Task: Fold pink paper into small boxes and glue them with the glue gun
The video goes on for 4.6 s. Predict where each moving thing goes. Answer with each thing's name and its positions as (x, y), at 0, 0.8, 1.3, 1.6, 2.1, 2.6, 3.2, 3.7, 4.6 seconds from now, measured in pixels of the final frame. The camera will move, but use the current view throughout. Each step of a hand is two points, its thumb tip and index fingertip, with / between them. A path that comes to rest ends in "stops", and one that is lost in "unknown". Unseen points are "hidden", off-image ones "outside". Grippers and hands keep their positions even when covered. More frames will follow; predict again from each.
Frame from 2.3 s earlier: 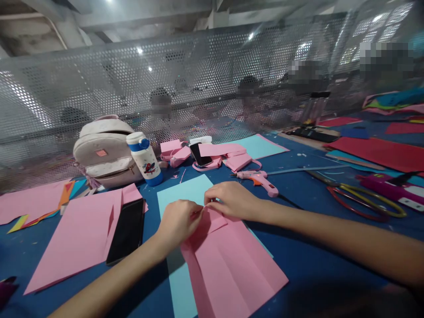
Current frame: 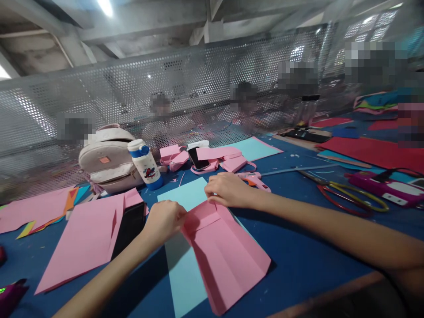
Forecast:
creased pink paper box blank: (223, 252) (221, 256) (220, 253) (223, 250) (222, 237) (216, 237) (217, 250) (217, 254) (221, 263)
left hand: (181, 214)/(180, 226) (190, 217)/(190, 216) (181, 218)/(185, 217) (187, 213)/(187, 214) (186, 212)/(183, 214) (179, 212)/(181, 214) (181, 214)/(183, 218) (184, 217)/(188, 212) (189, 218)/(191, 220)
right hand: (210, 198)/(213, 199) (213, 206)/(212, 207) (216, 206)/(211, 208) (214, 203)/(211, 206) (205, 193)/(205, 196) (210, 192)/(208, 194) (206, 199)/(202, 198) (210, 211)/(192, 202) (218, 212)/(206, 208)

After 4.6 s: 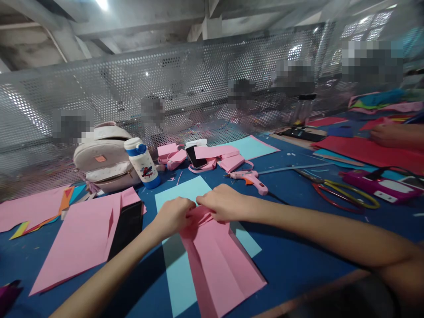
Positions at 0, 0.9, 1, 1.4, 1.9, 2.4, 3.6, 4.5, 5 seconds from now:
creased pink paper box blank: (218, 260) (222, 263) (222, 264) (218, 263) (217, 264) (217, 263) (218, 262) (222, 259) (218, 249)
left hand: (186, 216)/(189, 218) (196, 222)/(194, 216) (195, 220)/(194, 217) (197, 214)/(193, 217) (196, 217)/(192, 218) (195, 217)/(193, 216) (190, 218)/(188, 219) (185, 219)/(188, 218) (189, 217)/(185, 216)
right hand: (215, 210)/(204, 206) (214, 221)/(210, 211) (219, 223)/(208, 211) (212, 208)/(212, 210) (210, 211)/(212, 212) (213, 214)/(211, 215) (213, 213)/(212, 213) (222, 208)/(219, 210) (216, 182)/(217, 182)

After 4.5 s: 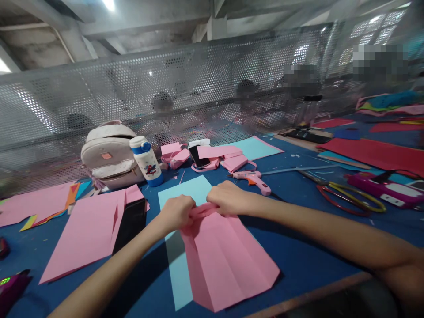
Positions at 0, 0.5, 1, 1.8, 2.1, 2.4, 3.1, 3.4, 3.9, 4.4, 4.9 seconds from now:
creased pink paper box blank: (224, 256) (220, 246) (220, 233) (218, 234) (218, 236) (218, 238) (218, 235) (219, 232) (224, 223) (226, 222) (223, 228)
pink hot glue gun: (253, 178) (252, 178) (251, 178) (245, 166) (233, 169) (225, 177) (212, 188) (206, 193) (202, 194) (203, 192) (207, 191)
left hand: (188, 216)/(190, 216) (192, 214)/(188, 214) (184, 213)/(183, 215) (182, 213)/(181, 217) (182, 214)/(182, 215) (182, 215)/(181, 217) (191, 213)/(179, 217) (188, 211)/(179, 211) (183, 209)/(181, 212) (180, 208)/(179, 211) (181, 208)/(175, 209)
right hand: (225, 207)/(221, 208) (219, 181)/(220, 181) (253, 188)/(262, 186) (254, 169)/(257, 180) (240, 180)/(236, 171) (237, 192)/(229, 179) (221, 203)/(217, 196) (212, 204)/(208, 200) (208, 203)/(212, 201) (211, 201)/(218, 201) (215, 198)/(223, 199)

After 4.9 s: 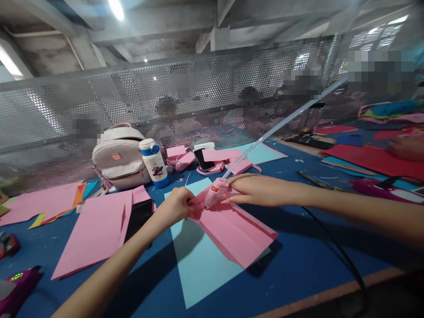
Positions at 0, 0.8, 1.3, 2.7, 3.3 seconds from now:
creased pink paper box blank: (233, 229) (230, 226) (229, 226) (237, 217) (237, 215)
left hand: (190, 208)/(186, 209) (189, 212)/(185, 211) (193, 211)/(186, 214) (189, 213)/(188, 216) (197, 211)/(193, 214)
right hand: (225, 199)/(232, 201) (232, 192)/(236, 196) (224, 199)/(232, 203) (228, 194)/(243, 196) (218, 199)/(221, 203)

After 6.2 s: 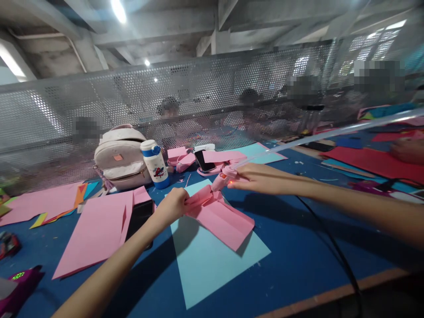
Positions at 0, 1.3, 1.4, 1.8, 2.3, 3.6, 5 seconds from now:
creased pink paper box blank: (220, 217) (214, 223) (215, 224) (217, 226) (216, 228) (217, 250) (214, 252)
left hand: (184, 207)/(182, 209) (179, 205)/(176, 204) (180, 205)/(176, 204) (181, 206)/(178, 205) (182, 208)/(179, 205) (188, 210)/(190, 214) (184, 214)/(188, 214)

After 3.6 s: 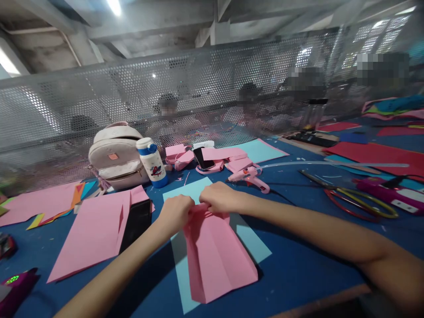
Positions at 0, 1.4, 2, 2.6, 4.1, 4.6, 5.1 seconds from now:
creased pink paper box blank: (216, 253) (212, 254) (212, 254) (213, 255) (191, 250) (192, 237) (192, 234)
left hand: (185, 211)/(188, 214) (182, 214)/(186, 214) (187, 211)/(189, 214) (192, 209)/(190, 215) (196, 232)/(204, 224) (191, 236)/(204, 220) (190, 237)/(205, 213)
right hand: (214, 206)/(209, 207) (217, 208)/(213, 205) (212, 209)/(207, 207) (211, 209)/(206, 208) (204, 217)/(212, 216) (209, 203)/(205, 209) (209, 202)/(204, 208)

